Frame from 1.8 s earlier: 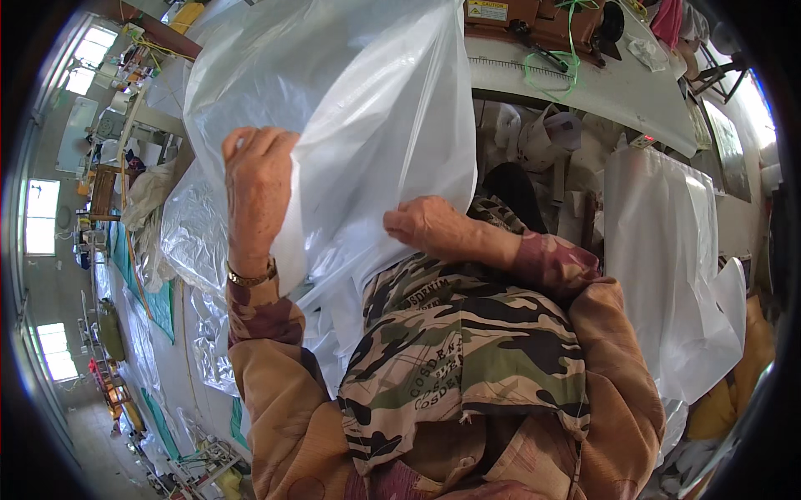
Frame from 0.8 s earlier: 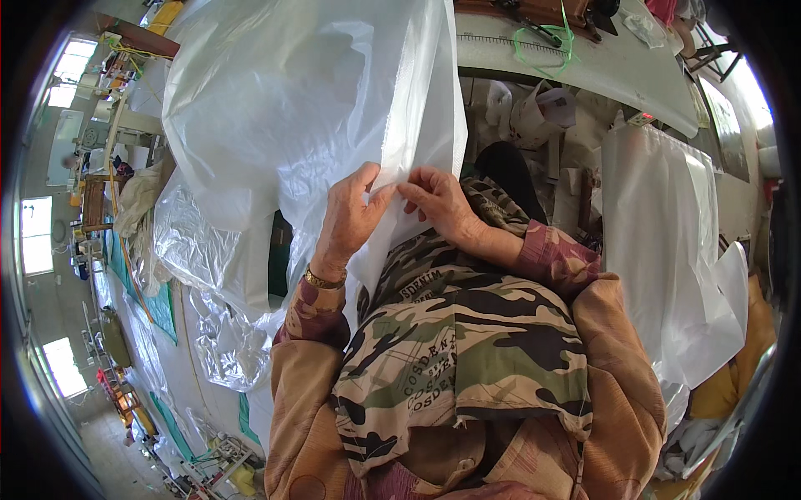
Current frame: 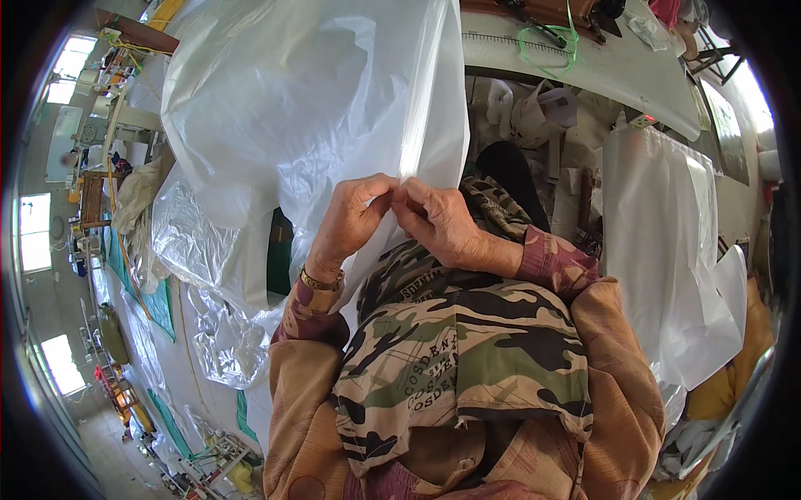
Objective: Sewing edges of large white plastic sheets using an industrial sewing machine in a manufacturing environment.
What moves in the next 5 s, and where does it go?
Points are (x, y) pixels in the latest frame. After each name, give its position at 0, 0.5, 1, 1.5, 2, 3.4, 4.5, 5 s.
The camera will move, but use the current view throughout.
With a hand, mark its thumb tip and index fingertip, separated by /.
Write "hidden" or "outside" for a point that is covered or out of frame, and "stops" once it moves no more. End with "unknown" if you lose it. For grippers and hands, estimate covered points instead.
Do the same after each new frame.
large white plastic sheet: (313, 125) (316, 112) (309, 119) (305, 102) (304, 67) (288, 78) (309, 118) (306, 121)
left hand: (393, 196)/(399, 190) (395, 176)/(396, 188) (409, 185)/(397, 190) (406, 192)/(404, 190) (317, 175)/(318, 174) (348, 188)/(350, 172) (390, 184)/(389, 165) (401, 178)/(385, 151)
right hand: (398, 207)/(401, 205) (404, 225)/(399, 209) (437, 189)/(446, 179) (410, 232)/(416, 223) (403, 131)/(430, 95) (358, 172)/(355, 152) (407, 104)/(397, 98) (407, 134)/(404, 122)

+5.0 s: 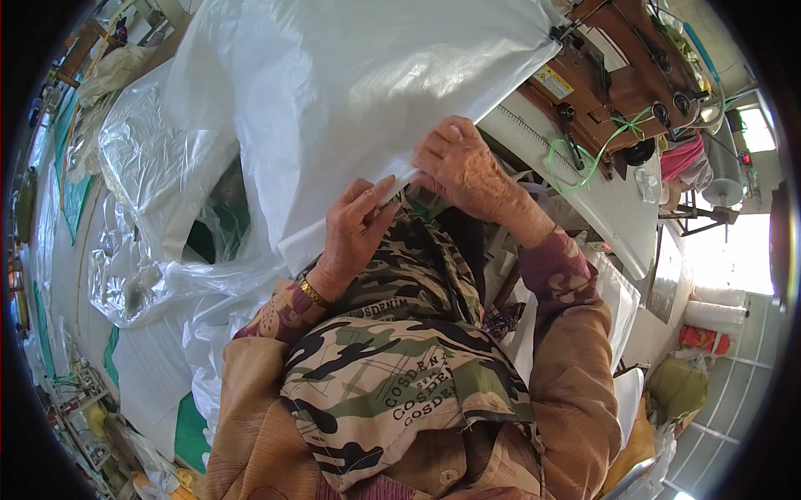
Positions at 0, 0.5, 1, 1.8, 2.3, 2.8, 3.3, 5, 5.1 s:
large white plastic sheet: (338, 106) (335, 90) (340, 87) (347, 78) (350, 73) (368, 90) (376, 58) (375, 40) (356, 54)
left hand: (393, 209)/(394, 178) (386, 190)/(387, 183) (384, 201)/(399, 179) (389, 180)/(398, 165) (384, 188)/(395, 172) (430, 229)/(447, 215) (432, 227)/(449, 215) (377, 50)/(391, 33) (373, 52)/(383, 33)
right hand: (421, 173)/(426, 162) (448, 152)/(452, 140) (430, 156)/(438, 146) (490, 106)/(499, 95) (517, 79)/(527, 71) (521, 71)/(536, 49) (527, 77)/(536, 64) (540, 81)/(546, 50) (541, 86)/(548, 57)

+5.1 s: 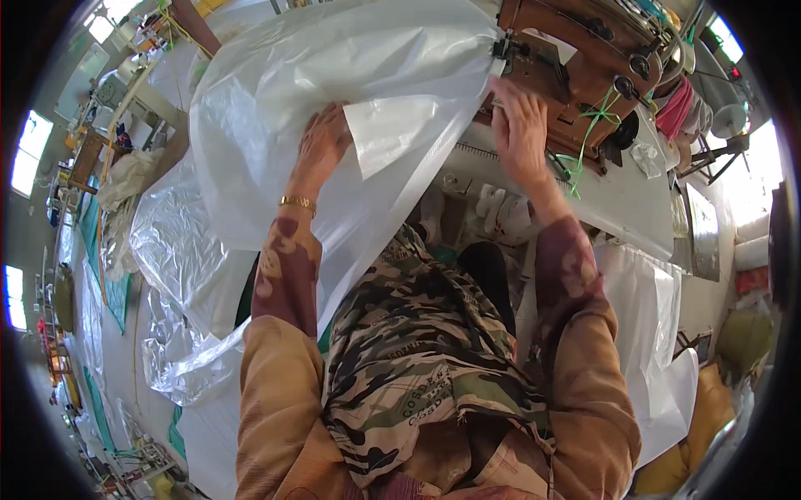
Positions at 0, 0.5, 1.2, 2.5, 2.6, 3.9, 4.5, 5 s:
large white plastic sheet: (332, 137) (331, 150) (373, 166) (390, 172) (389, 175) (378, 159) (371, 152) (343, 141)
left hand: (346, 131)/(348, 110) (358, 129)/(352, 107) (349, 134)/(345, 110) (392, 148)/(381, 140) (395, 141)/(385, 132) (429, 213)/(423, 215) (419, 203)/(427, 209) (432, 198)/(429, 210)
right hand: (500, 113)/(493, 82) (372, 274)/(361, 257) (512, 299)/(516, 297) (402, 230)/(405, 219) (420, 190)/(422, 157) (365, 351)/(372, 341) (373, 337)/(378, 331) (417, 301)/(423, 283)

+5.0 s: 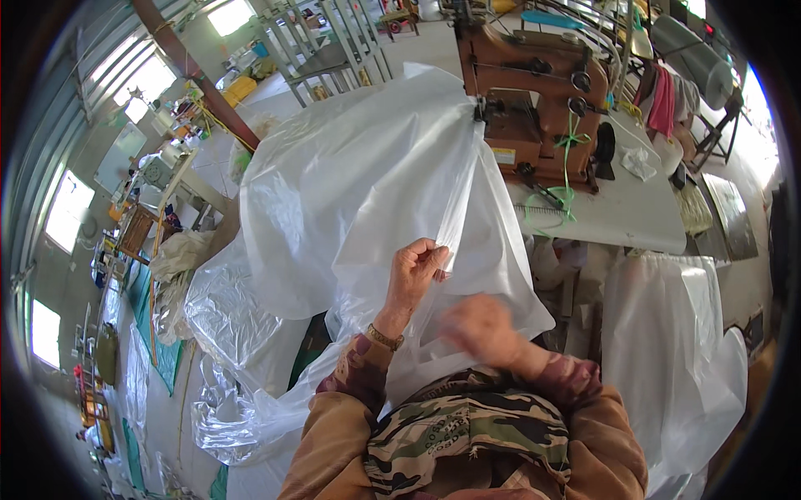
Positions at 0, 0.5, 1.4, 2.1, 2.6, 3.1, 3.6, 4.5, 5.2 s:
large white plastic sheet: (369, 212) (374, 219) (383, 230) (362, 183) (363, 225) (365, 261) (365, 274) (362, 223) (378, 195)
left hand: (444, 248)/(444, 258) (459, 248)/(451, 262) (443, 251)/(441, 254) (425, 238)/(414, 237) (435, 259)/(435, 265) (444, 267)/(446, 267) (454, 271)/(444, 245) (445, 265)/(448, 248) (465, 255)/(469, 244)
right hand: (444, 334)/(444, 316) (491, 295)/(501, 297) (433, 316)/(442, 311) (335, 286)/(333, 261) (452, 261)/(452, 250) (458, 262)/(448, 253) (461, 262)/(449, 256) (459, 233)/(461, 219) (470, 168)/(474, 159)

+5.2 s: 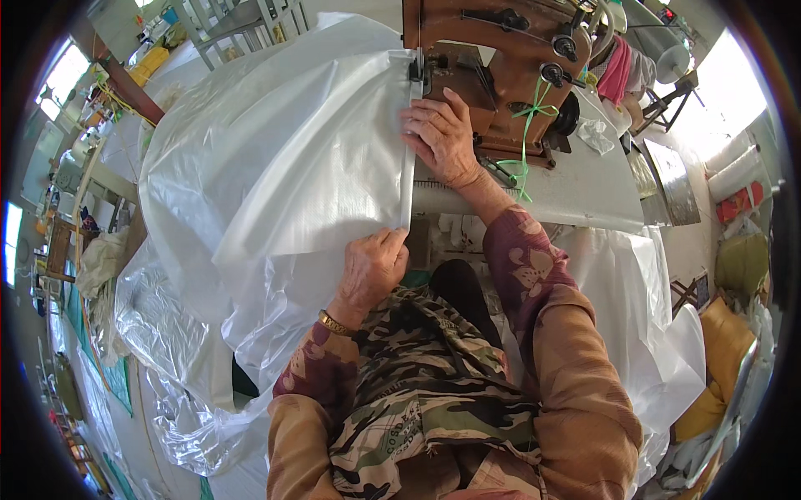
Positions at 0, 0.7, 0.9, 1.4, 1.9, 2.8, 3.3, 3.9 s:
large white plastic sheet: (288, 181) (279, 164) (278, 169) (281, 174) (276, 174) (280, 158) (285, 155) (293, 166)
left hand: (400, 245)/(404, 232) (410, 120)/(408, 121) (410, 135)/(410, 127) (414, 161)/(418, 145) (407, 145)/(407, 131) (406, 130)/(403, 126) (267, 116)/(247, 108) (279, 137)/(270, 142)
right hand: (403, 137)/(408, 127) (417, 119)/(415, 96) (422, 118)/(418, 93) (426, 119)/(419, 95) (424, 123)/(420, 95) (419, 120)/(419, 93) (426, 126)/(419, 99) outside

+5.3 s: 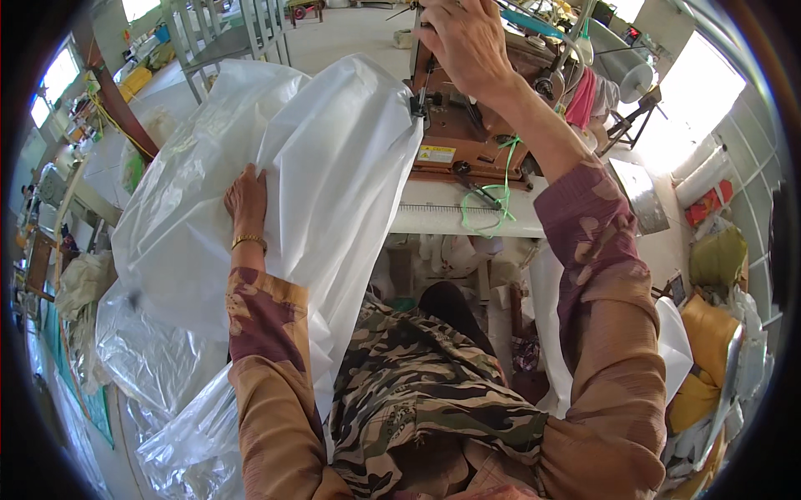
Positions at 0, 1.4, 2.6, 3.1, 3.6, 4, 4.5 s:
large white plastic sheet: (288, 200) (308, 305) (304, 345) (300, 332) (312, 317) (303, 308) (280, 302)
left hand: (259, 174)/(250, 177) (284, 381)/(279, 372) (280, 437)/(274, 428) (300, 408)/(281, 400) outside (286, 371)/(281, 350) (322, 359)/(316, 344)
right hand: (427, 38)/(427, 13) (466, 319)/(469, 329) (464, 298)/(469, 312) (459, 314)/(465, 328) (489, 301)/(492, 309) (400, 324)/(388, 309) (296, 284)/(297, 291)

